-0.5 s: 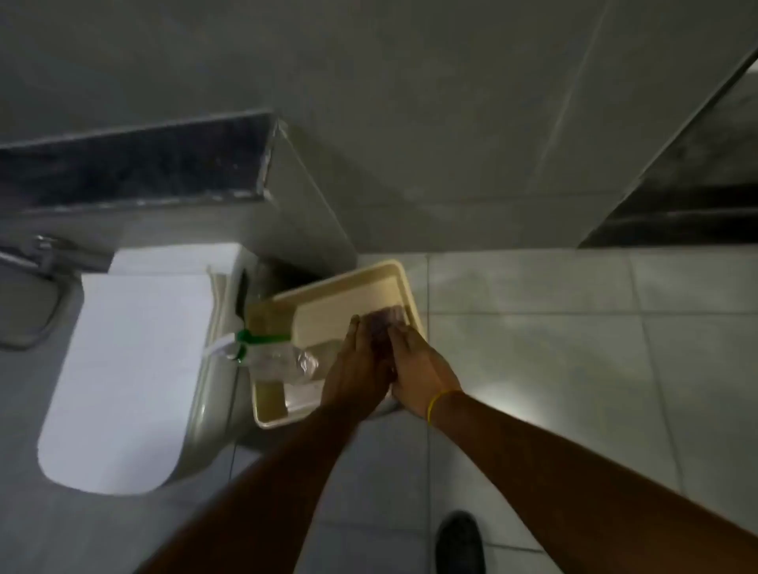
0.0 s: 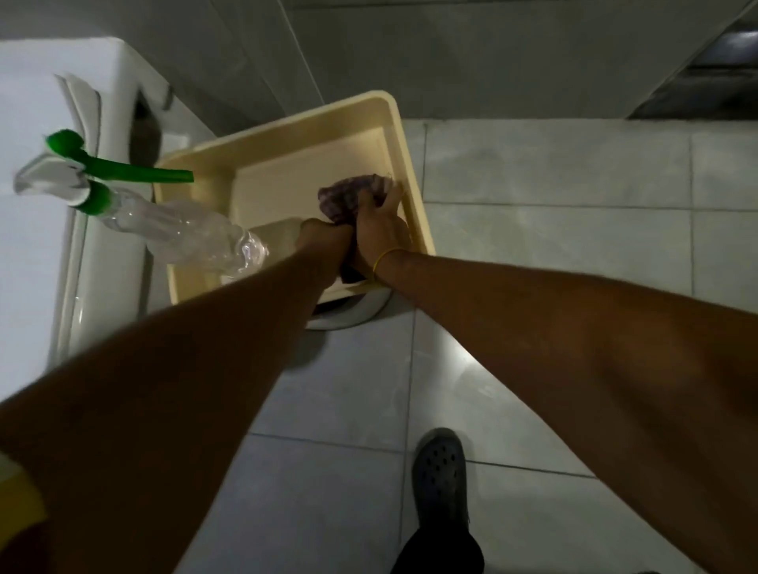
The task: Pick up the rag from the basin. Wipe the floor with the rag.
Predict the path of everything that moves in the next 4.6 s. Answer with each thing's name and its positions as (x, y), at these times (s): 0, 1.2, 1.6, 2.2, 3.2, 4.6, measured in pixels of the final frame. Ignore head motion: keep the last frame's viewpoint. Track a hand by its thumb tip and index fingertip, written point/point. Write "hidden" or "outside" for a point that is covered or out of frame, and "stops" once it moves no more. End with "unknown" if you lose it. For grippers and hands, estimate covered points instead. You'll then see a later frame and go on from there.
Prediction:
red checkered rag: (351, 211) (665, 439) (673, 397) (598, 430) (625, 460) (589, 425)
left hand: (347, 219)/(340, 235) (616, 452)/(616, 419) (582, 455)/(571, 410) (586, 450)/(571, 408) (585, 454)/(572, 407) (590, 444)/(568, 400)
right hand: (350, 204)/(371, 174) (652, 458)/(681, 442) (640, 408)/(668, 390) (575, 454)/(591, 426) (609, 483)/(622, 455) (581, 470)/(589, 438)

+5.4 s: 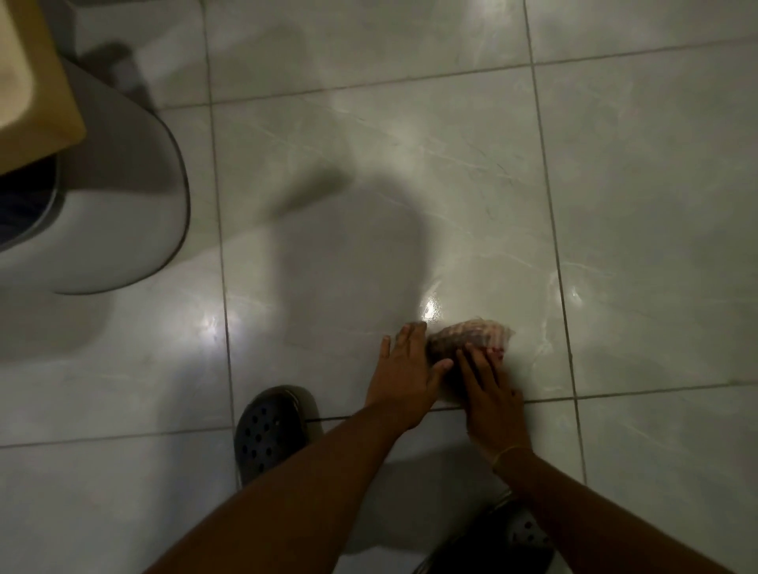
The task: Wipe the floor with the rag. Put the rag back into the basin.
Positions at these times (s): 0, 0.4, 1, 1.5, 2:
red checkered rag: (469, 348) (501, 353) (481, 299) outside outside
left hand: (446, 360)/(424, 328) (505, 372)/(489, 368) (441, 282)/(441, 259) outside outside
right hand: (470, 404)/(464, 350) (496, 373)/(525, 353) (504, 300)/(503, 258) outside outside

